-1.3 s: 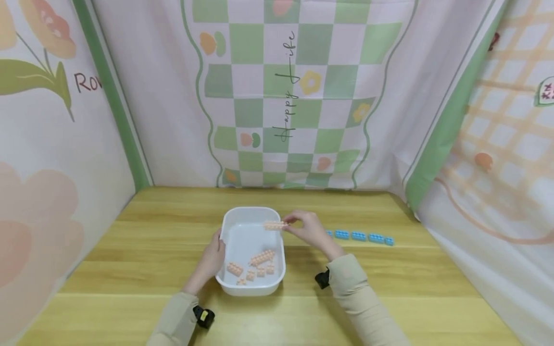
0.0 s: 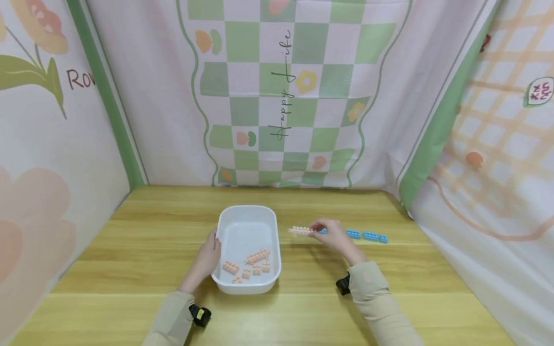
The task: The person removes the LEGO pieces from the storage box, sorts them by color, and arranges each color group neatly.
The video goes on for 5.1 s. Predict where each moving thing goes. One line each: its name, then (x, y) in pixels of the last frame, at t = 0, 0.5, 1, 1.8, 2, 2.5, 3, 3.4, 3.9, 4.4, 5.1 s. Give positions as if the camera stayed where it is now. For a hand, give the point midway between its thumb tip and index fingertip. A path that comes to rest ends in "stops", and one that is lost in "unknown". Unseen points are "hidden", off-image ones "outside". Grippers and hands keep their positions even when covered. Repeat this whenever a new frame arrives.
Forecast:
long peach LEGO piece with pegs: (300, 231) (303, 237) (304, 242) stops
right hand: (320, 231) (321, 236) (321, 241) (319, 244) (319, 245) (318, 244) (316, 229) (306, 226) (288, 225) (272, 233) (265, 248)

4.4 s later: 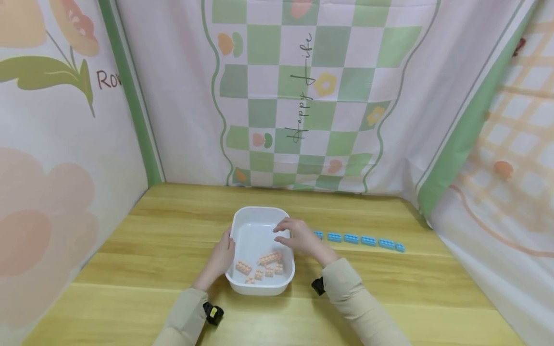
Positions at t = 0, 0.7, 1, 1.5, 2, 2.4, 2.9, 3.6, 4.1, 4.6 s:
long peach LEGO piece with pegs: (270, 258) (270, 258) (268, 258) (268, 259) (269, 258) (269, 259) (265, 256) (263, 252) (262, 248) (267, 239)
right hand: (286, 236) (279, 251) (280, 255) (281, 256) (285, 257) (285, 258) (280, 255) (279, 252) (279, 245) (282, 239)

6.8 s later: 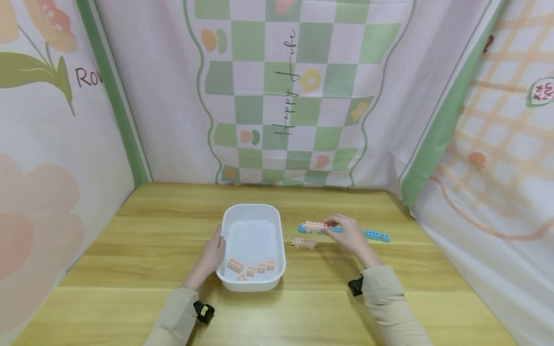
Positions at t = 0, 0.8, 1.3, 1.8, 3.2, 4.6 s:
long peach LEGO piece with pegs: (315, 226) (330, 233) (334, 240) (335, 244) stops
right hand: (333, 227) (349, 233) (351, 240) (351, 243) (348, 226) (273, 231)

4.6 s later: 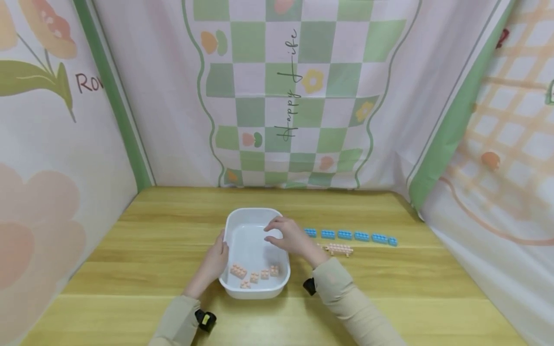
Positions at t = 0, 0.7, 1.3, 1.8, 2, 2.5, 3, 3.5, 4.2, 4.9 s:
rectangular peach LEGO brick: (239, 271) (239, 271) (237, 271) (237, 271) (238, 269) (239, 267) (239, 265) (242, 259) (267, 237) (297, 227)
right hand: (277, 236) (258, 256) (251, 268) (251, 270) (252, 269) (254, 266) (252, 262) (256, 256) (281, 235) (311, 228)

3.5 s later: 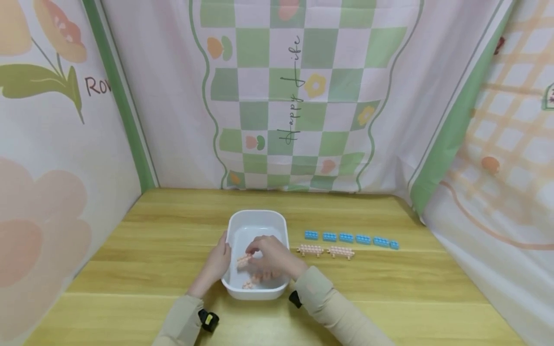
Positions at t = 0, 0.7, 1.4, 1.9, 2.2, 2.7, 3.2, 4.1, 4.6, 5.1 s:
rectangular peach LEGO brick: (244, 259) (269, 238) (299, 229) (324, 230) (337, 233) (358, 240) (367, 250) (367, 255) stops
right hand: (258, 257) (283, 237) (313, 229) (338, 230) (353, 233) (374, 241) (382, 250) (383, 256) (382, 256) (381, 247)

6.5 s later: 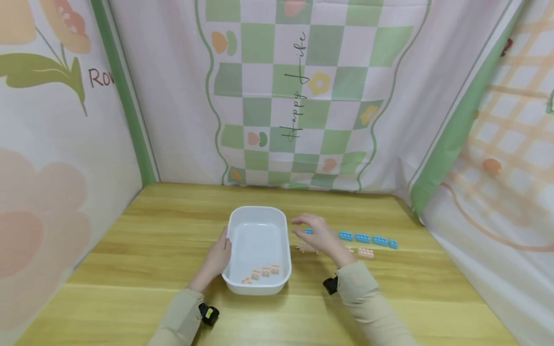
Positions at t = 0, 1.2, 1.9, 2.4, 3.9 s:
small square peach LEGO brick: (255, 275) (255, 275) (255, 273) (252, 270) (263, 241)
right hand: (302, 227) (266, 264) (268, 273) (265, 269) (275, 241)

